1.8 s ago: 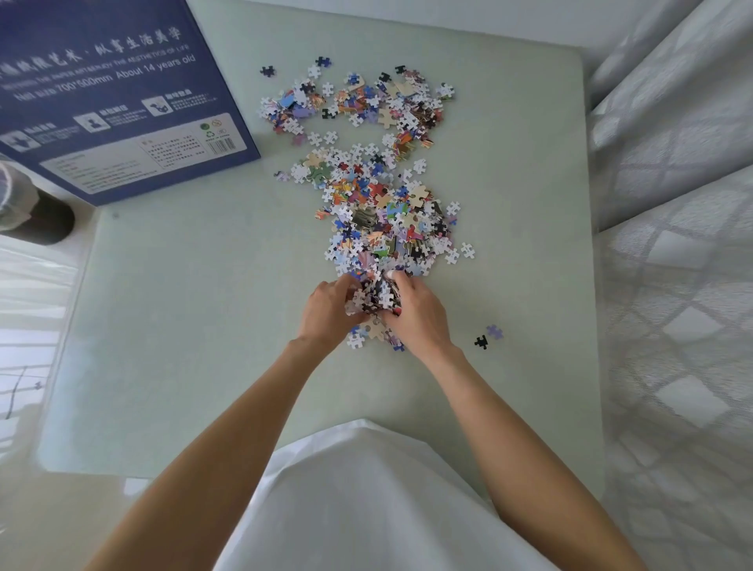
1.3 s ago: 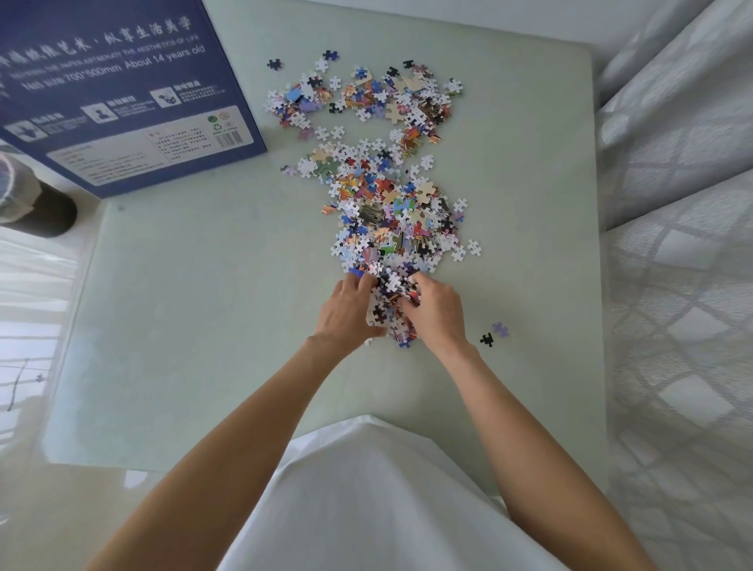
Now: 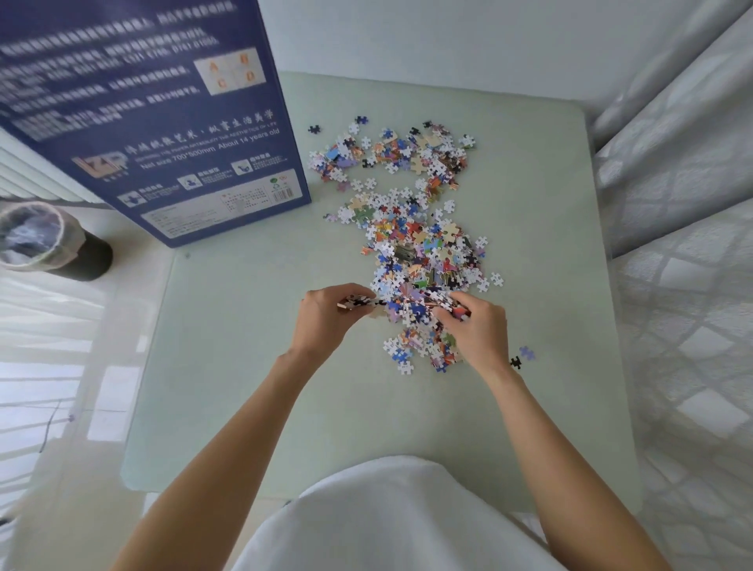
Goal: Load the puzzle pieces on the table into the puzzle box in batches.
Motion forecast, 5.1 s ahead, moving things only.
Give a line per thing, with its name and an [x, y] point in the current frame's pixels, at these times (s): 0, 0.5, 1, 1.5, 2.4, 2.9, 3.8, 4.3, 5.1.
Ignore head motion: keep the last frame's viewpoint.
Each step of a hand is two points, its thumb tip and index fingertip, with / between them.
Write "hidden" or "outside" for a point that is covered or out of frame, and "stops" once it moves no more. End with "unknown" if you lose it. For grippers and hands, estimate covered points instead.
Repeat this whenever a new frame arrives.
small handful of puzzle pieces: [356, 304] outside outside outside outside hidden hidden hidden hidden
handful of puzzle pieces: [445, 304] [344, 90] outside outside hidden hidden hidden hidden hidden
left hand: [369, 307]/[371, 298] outside outside outside outside outside [295, 246]/[294, 225] [399, 239]/[376, 195] [404, 272]/[395, 235]
right hand: [436, 307]/[447, 290] [328, 110]/[330, 77] outside outside outside outside [396, 253]/[391, 241] [412, 261]/[449, 229] [410, 268]/[435, 235]

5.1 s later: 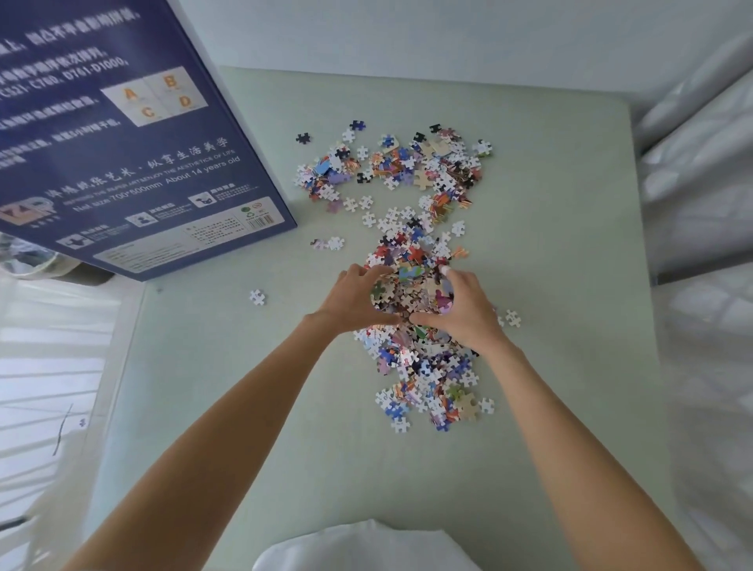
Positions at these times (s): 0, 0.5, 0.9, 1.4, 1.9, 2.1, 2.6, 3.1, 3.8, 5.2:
pile of loose puzzle pieces: [412, 265] [412, 265] [412, 265] [412, 265] [412, 265] [412, 265] [412, 265] [412, 265] [412, 265] [413, 285]
handful of puzzle pieces: [391, 294] [392, 294] [391, 295] [379, 288] [283, 267] outside outside hidden hidden hidden
handful of puzzle pieces: [431, 294] [428, 300] [441, 293] [457, 285] [440, 281] [318, 154] outside outside outside hidden
left hand: [402, 313]/[393, 267] [404, 314]/[389, 271] [402, 309]/[391, 279] [378, 295]/[373, 283] [297, 282]/[289, 257] outside outside outside outside [356, 173]/[330, 149]
right hand: [406, 313]/[440, 267] [412, 326]/[440, 275] [431, 301]/[447, 272] [447, 288]/[461, 271] [417, 290]/[440, 266] [276, 179]/[315, 137] outside outside outside [465, 165]/[475, 137]

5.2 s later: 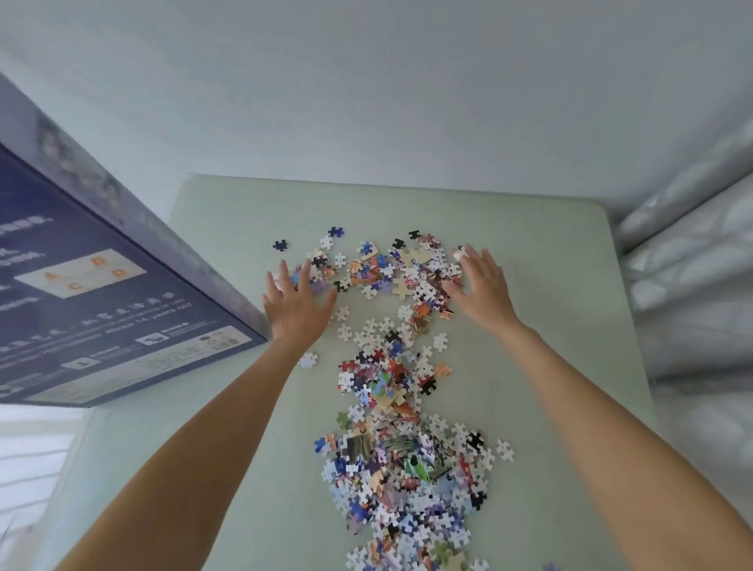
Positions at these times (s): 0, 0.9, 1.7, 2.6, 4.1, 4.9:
pile of loose puzzle pieces: [394, 400] [394, 412] [401, 443] [395, 519] outside outside
handful of puzzle pieces: hidden hidden hidden hidden [361, 465] [339, 465]
handful of puzzle pieces: hidden hidden hidden hidden [396, 443] [415, 459]
left hand: [332, 285]/[306, 259] [340, 258]/[332, 236] [381, 337]/[379, 304] [362, 447]/[351, 399] [379, 499]/[353, 434] [353, 483]/[346, 441]
right hand: [444, 278]/[453, 249] [404, 268]/[400, 251] [399, 347]/[390, 319] [424, 465]/[450, 418] [386, 473]/[395, 415] [399, 466]/[412, 437]

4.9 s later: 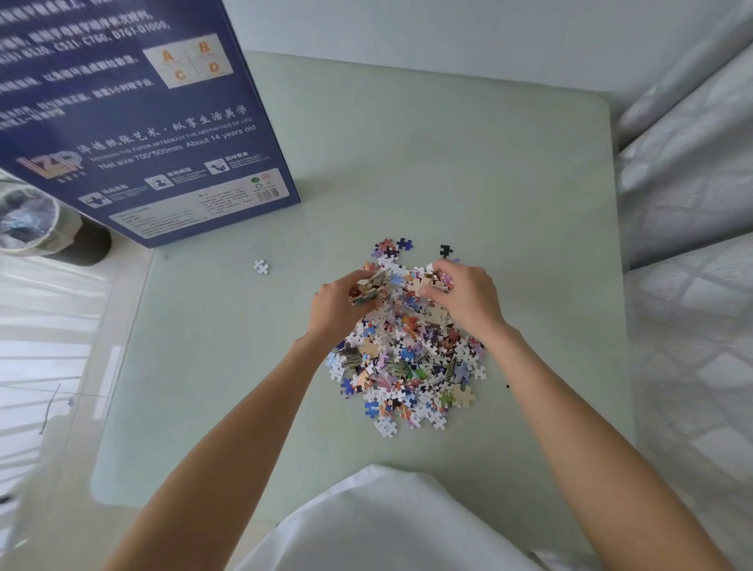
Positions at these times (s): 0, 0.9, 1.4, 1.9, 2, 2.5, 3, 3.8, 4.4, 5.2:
handful of puzzle pieces: [368, 288] [336, 285] [40, 23] outside outside outside outside hidden hidden hidden
handful of puzzle pieces: [431, 281] [419, 286] [237, 1] outside outside hidden hidden hidden hidden hidden
left hand: [380, 300]/[374, 273] [341, 294]/[344, 271] [56, 42]/outside outside outside outside outside outside [202, 222]/[213, 204] [375, 371]/[361, 318]
right hand: [418, 285]/[428, 268] [404, 290]/[423, 272] [223, 7]/[258, 7] outside outside outside outside outside [322, 244]/[315, 222] [390, 359]/[428, 320]

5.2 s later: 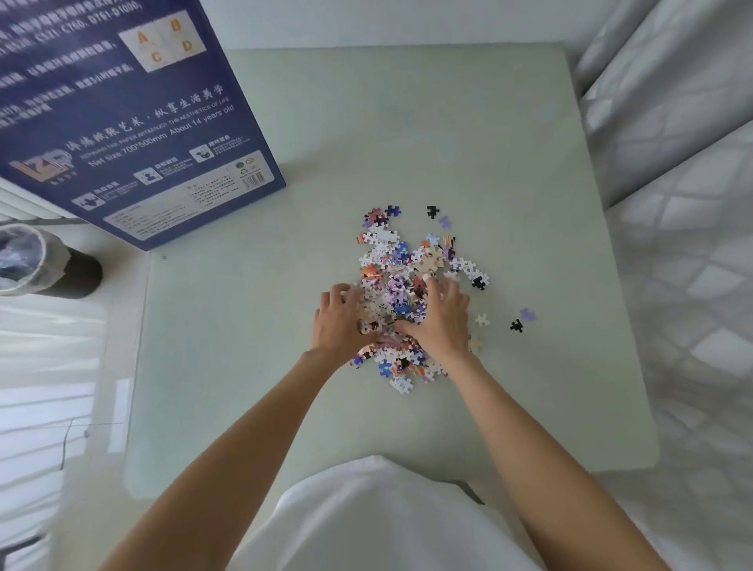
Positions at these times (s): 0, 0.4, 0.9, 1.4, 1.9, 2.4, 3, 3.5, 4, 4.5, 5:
small handful of puzzle pieces: [368, 320] [367, 310] [362, 302] [361, 300] [361, 312] [358, 318] [303, 278] outside outside outside hidden
handful of puzzle pieces: hidden [414, 287] [398, 281] [408, 279] [422, 283] [428, 291] [401, 247] outside outside outside hidden
left hand: [384, 332]/[362, 285] [382, 327]/[357, 287] [378, 314]/[360, 289] [372, 313]/[358, 293] [374, 336]/[356, 292] [363, 326]/[358, 312] [306, 280]/[305, 267] outside outside outside outside
right hand: [396, 319]/[426, 277] [390, 303]/[421, 265] [382, 295]/[396, 271] [393, 288]/[406, 264] [406, 290]/[422, 263] [413, 298]/[424, 279] [377, 258]/[386, 229] outside outside outside outside

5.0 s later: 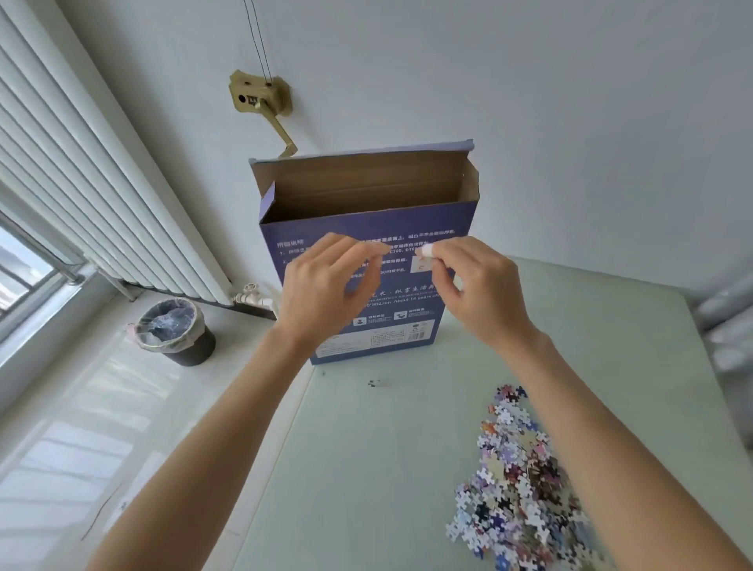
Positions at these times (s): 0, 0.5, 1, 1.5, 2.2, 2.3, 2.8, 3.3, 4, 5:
small handful of puzzle pieces: hidden hidden hidden [485, 465] [482, 473] [484, 477] [490, 484] [492, 500] [473, 474] [374, 172]
handful of puzzle pieces: hidden hidden hidden [503, 451] [497, 459] [500, 461] [550, 467] [551, 478] [548, 490] [409, 193]
left hand: [376, 253]/[381, 248] [400, 402]/[386, 367] [485, 481]/[471, 432] [497, 491]/[488, 433] [502, 492]/[485, 446] [504, 501]/[484, 448] [504, 502]/[488, 458] [504, 532]/[492, 474] [465, 472]/[469, 468] [353, 170]/[362, 163]
right hand: [431, 258]/[427, 251] [515, 454]/[510, 436] [502, 476]/[519, 454] [494, 471]/[507, 424] [493, 475]/[499, 436] [494, 474]/[500, 439] [539, 472]/[547, 444] [543, 481]/[546, 465] [542, 495]/[549, 475] [407, 194]/[400, 182]

